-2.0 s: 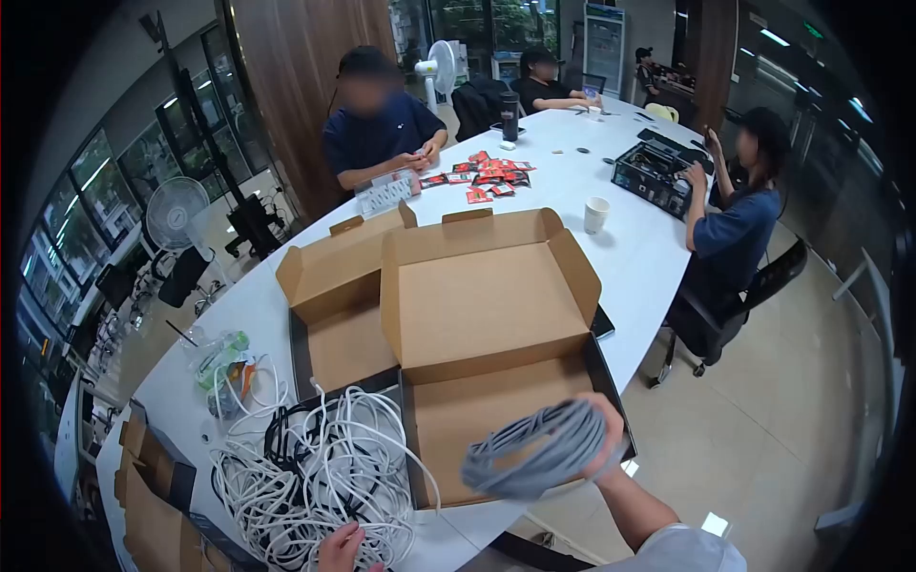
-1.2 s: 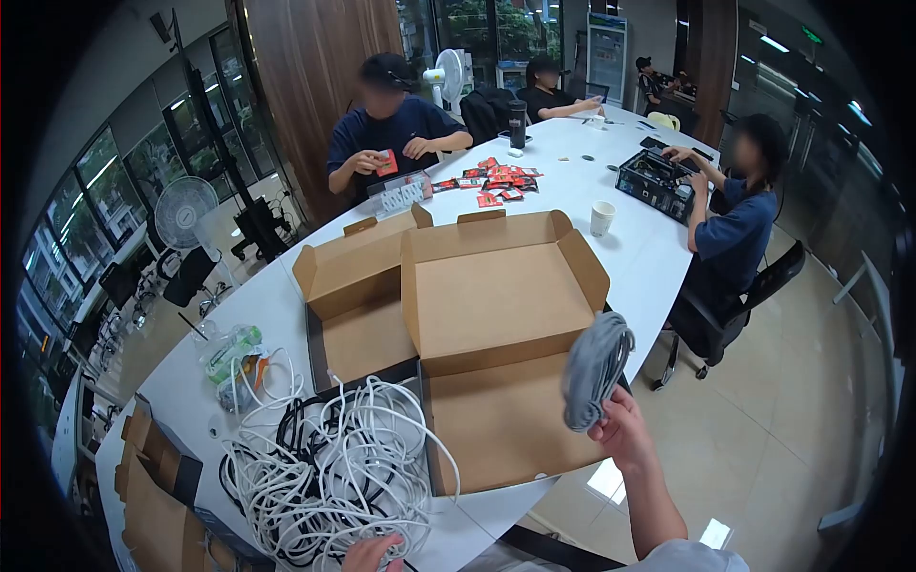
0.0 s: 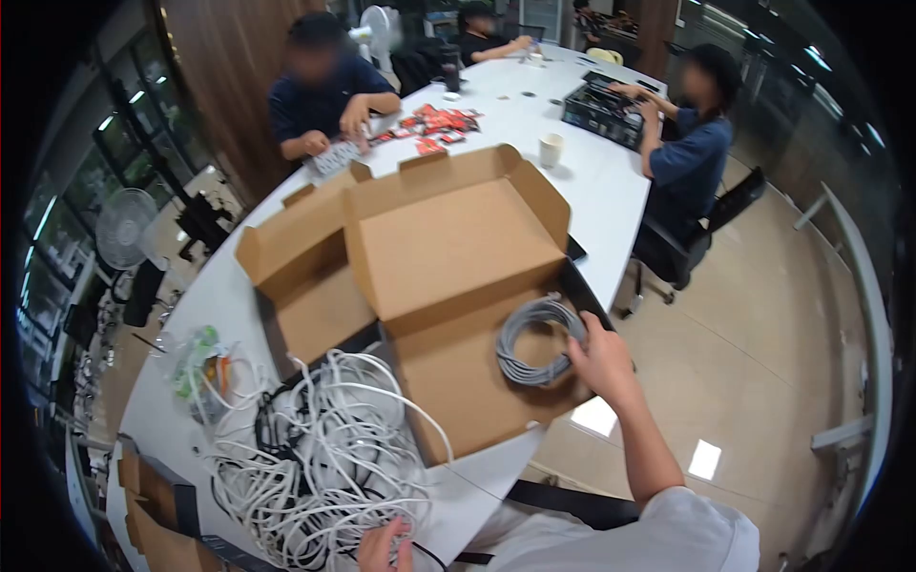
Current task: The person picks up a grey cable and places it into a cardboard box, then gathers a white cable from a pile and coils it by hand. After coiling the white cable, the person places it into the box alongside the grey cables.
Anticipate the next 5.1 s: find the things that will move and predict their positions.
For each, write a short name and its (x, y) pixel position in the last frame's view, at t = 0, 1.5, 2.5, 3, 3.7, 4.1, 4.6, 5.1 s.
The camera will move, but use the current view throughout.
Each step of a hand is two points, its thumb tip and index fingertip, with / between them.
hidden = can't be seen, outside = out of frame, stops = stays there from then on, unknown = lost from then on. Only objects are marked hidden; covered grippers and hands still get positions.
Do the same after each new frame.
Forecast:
thick grey cable coil: (541, 342) (512, 339) (542, 313) (515, 327) (535, 324) stops
thin grey cable coil: outside outside outside outside outside (171, 509) (461, 361) (455, 368)
left hand: (400, 542)/(397, 522) (414, 547)/(407, 531) outside outside outside outside/(218, 559) (461, 405)/(462, 401) (468, 408)/(441, 390)
right hand: (575, 342)/(586, 323) (535, 377)/(536, 358) (542, 358)/(546, 335) (476, 378)/(469, 359) (521, 400)/(514, 370) (530, 397)/(524, 375) (535, 411)/(536, 390) (533, 435)/(538, 421)

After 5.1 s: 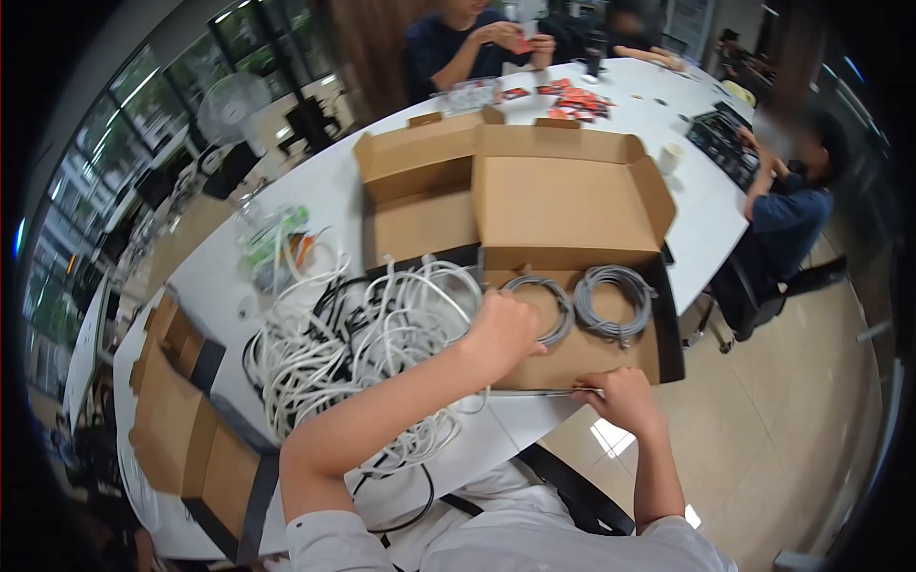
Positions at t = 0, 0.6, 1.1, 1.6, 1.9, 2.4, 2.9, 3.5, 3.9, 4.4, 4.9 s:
white cable: (315, 260) (315, 260) (314, 259) (291, 233) (283, 215) (343, 257) (357, 254) (337, 282) (325, 305) (340, 329) (348, 287)
left hand: (534, 348)/(517, 322) (328, 513)/(312, 455) (286, 279)/(276, 259) (233, 207)/(245, 235) (162, 194)/(199, 232) (192, 297)/(214, 305) (244, 394)/(281, 326) (283, 331)/(296, 319) (272, 343)/(296, 358) (321, 367)/(314, 323) (286, 327)/(306, 327)
right hand: (579, 397)/(587, 386) (530, 367)/(526, 344) (489, 404)/(479, 387) (512, 386)/(504, 371) (445, 347)/(442, 303) (514, 225)/(501, 249) (489, 187)/(472, 173) (325, 307)/(310, 259) (310, 334)/(296, 289) (320, 306)/(327, 303) (356, 239)/(336, 210)

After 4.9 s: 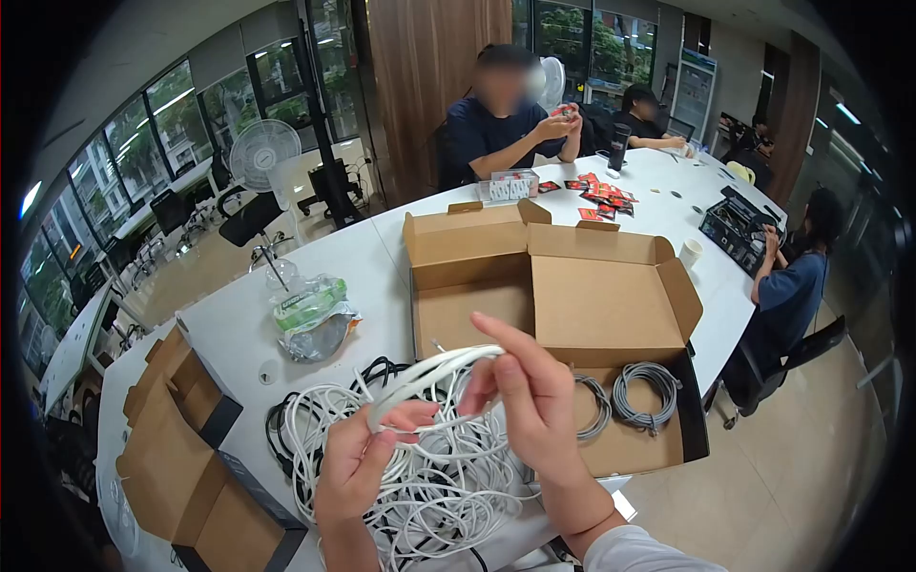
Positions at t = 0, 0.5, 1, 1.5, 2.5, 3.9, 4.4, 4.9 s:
white cable: (432, 386) (371, 377) (298, 375) (321, 366) (248, 389) (401, 373) (427, 412) (432, 412)
left hand: (391, 429)/(410, 429) (311, 430)/(331, 437) (230, 417)/(257, 436) (252, 392)/(272, 415) (176, 415)/(196, 436) (348, 393)/(374, 420) (400, 439)/(387, 366) (413, 425)/(412, 409)
right hand: (500, 358)/(473, 324) (421, 401)/(423, 348) (436, 414)/(452, 416) (427, 388)/(419, 366) (601, 293)/(587, 285) (427, 404)/(404, 389) (445, 452)/(439, 444) (449, 425)/(438, 416)

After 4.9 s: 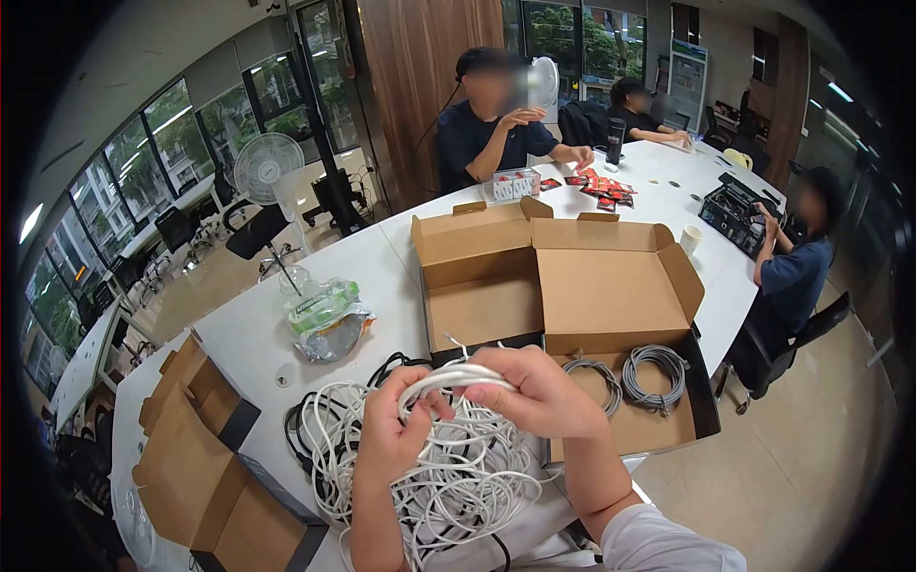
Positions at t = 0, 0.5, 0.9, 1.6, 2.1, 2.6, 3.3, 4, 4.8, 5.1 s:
white cable: (452, 386) (425, 397) (427, 403) (441, 363) (419, 390) (414, 393) (442, 393) (468, 364) (417, 345) (372, 376)
left hand: (434, 401)/(432, 387) (343, 384)/(404, 409) (368, 392)/(396, 414) (376, 391)/(414, 388) (390, 434)/(386, 421) (352, 390)/(368, 404) (428, 393)/(439, 424) (435, 394)/(433, 360) (371, 382)/(396, 388) (323, 407)/(352, 428)
right hand: (469, 393)/(458, 387) (447, 375)/(431, 366) (442, 377)/(430, 351) (503, 311)/(463, 311) (477, 337)/(443, 329) (461, 340)/(429, 339) (465, 394)/(449, 366) (518, 322)/(495, 318) (495, 333)/(470, 359) (444, 361)/(420, 384)

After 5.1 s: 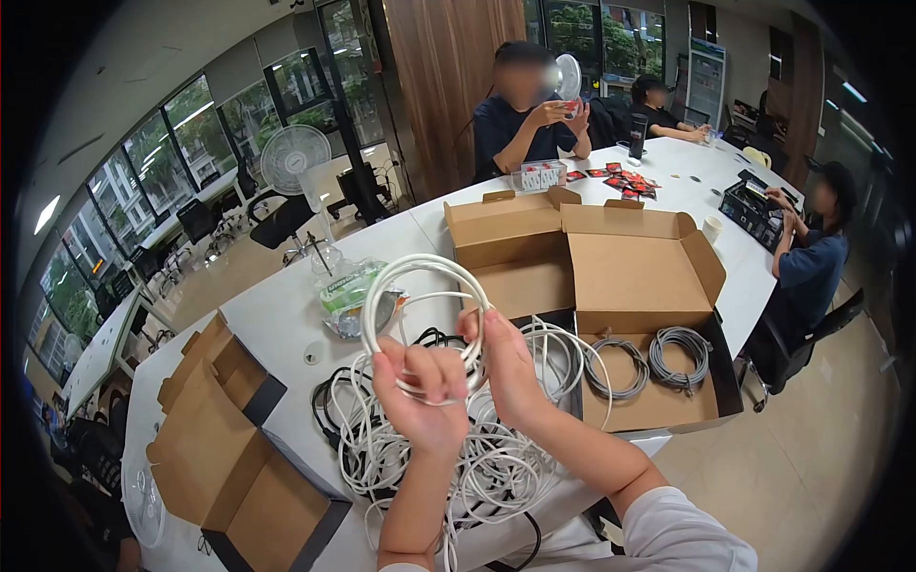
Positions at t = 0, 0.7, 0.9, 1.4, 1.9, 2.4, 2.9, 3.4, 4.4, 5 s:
white cable: (425, 322) (404, 342) (420, 340) (387, 331) (420, 348) (500, 366) (477, 356) (459, 345) (472, 315) (513, 319)
left hand: (375, 349)/(403, 372) (338, 326)/(350, 349) (345, 321)/(378, 328) (313, 332)/(340, 335) (344, 312)/(378, 314) (519, 370)/(485, 332) (422, 321)/(428, 369) (384, 319)/(405, 366) (378, 313)/(422, 299) (454, 336)/(462, 363)
right hand: (494, 310)/(468, 335) (419, 415)/(431, 375) (429, 400)/(457, 379) (412, 401)/(423, 367) (436, 380)/(446, 367) (496, 375)/(498, 369) (519, 325)/(511, 315) (529, 294)/(513, 290) (543, 263)/(529, 308) (600, 340)/(579, 342)

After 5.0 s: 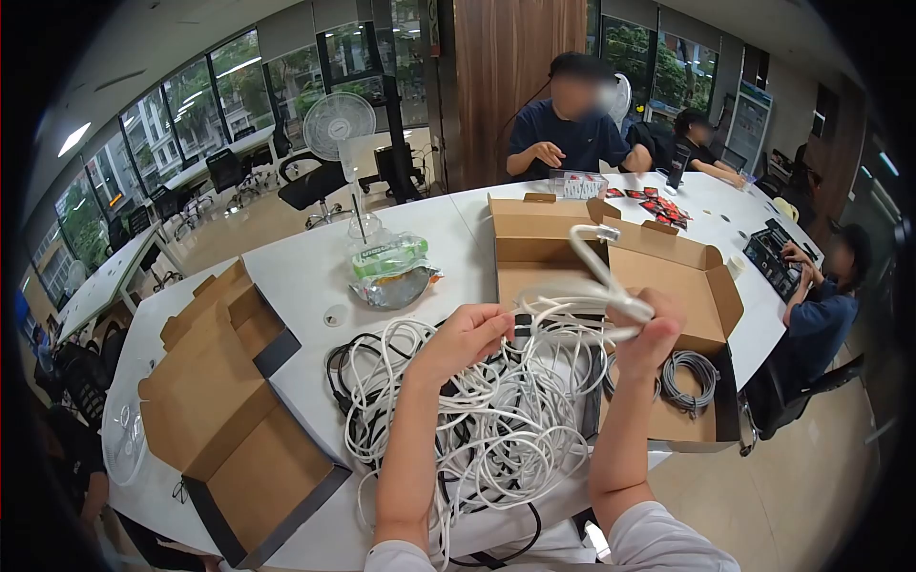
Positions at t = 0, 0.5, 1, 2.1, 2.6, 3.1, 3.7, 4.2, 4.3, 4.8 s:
white cable: (575, 303) (505, 316) (500, 295) (545, 347) (559, 326) (541, 308) (517, 295) (525, 307) stops
left hand: (509, 313)/(509, 342) (452, 297)/(484, 285) (471, 296)/(479, 303) (533, 398)/(547, 383) (528, 349)/(527, 344) (506, 306)/(517, 304) (449, 291)/(467, 329) (453, 285)/(468, 331) (454, 287)/(465, 332) (455, 284)/(469, 324)
right hand: (664, 326)/(632, 333) (527, 355)/(545, 358) (519, 309)/(509, 305) (541, 294)/(546, 293) (563, 294)/(566, 281) (547, 296)/(545, 276) (537, 288)/(533, 269) (532, 299)/(538, 299) (530, 297)/(538, 297) (537, 322)/(548, 260)

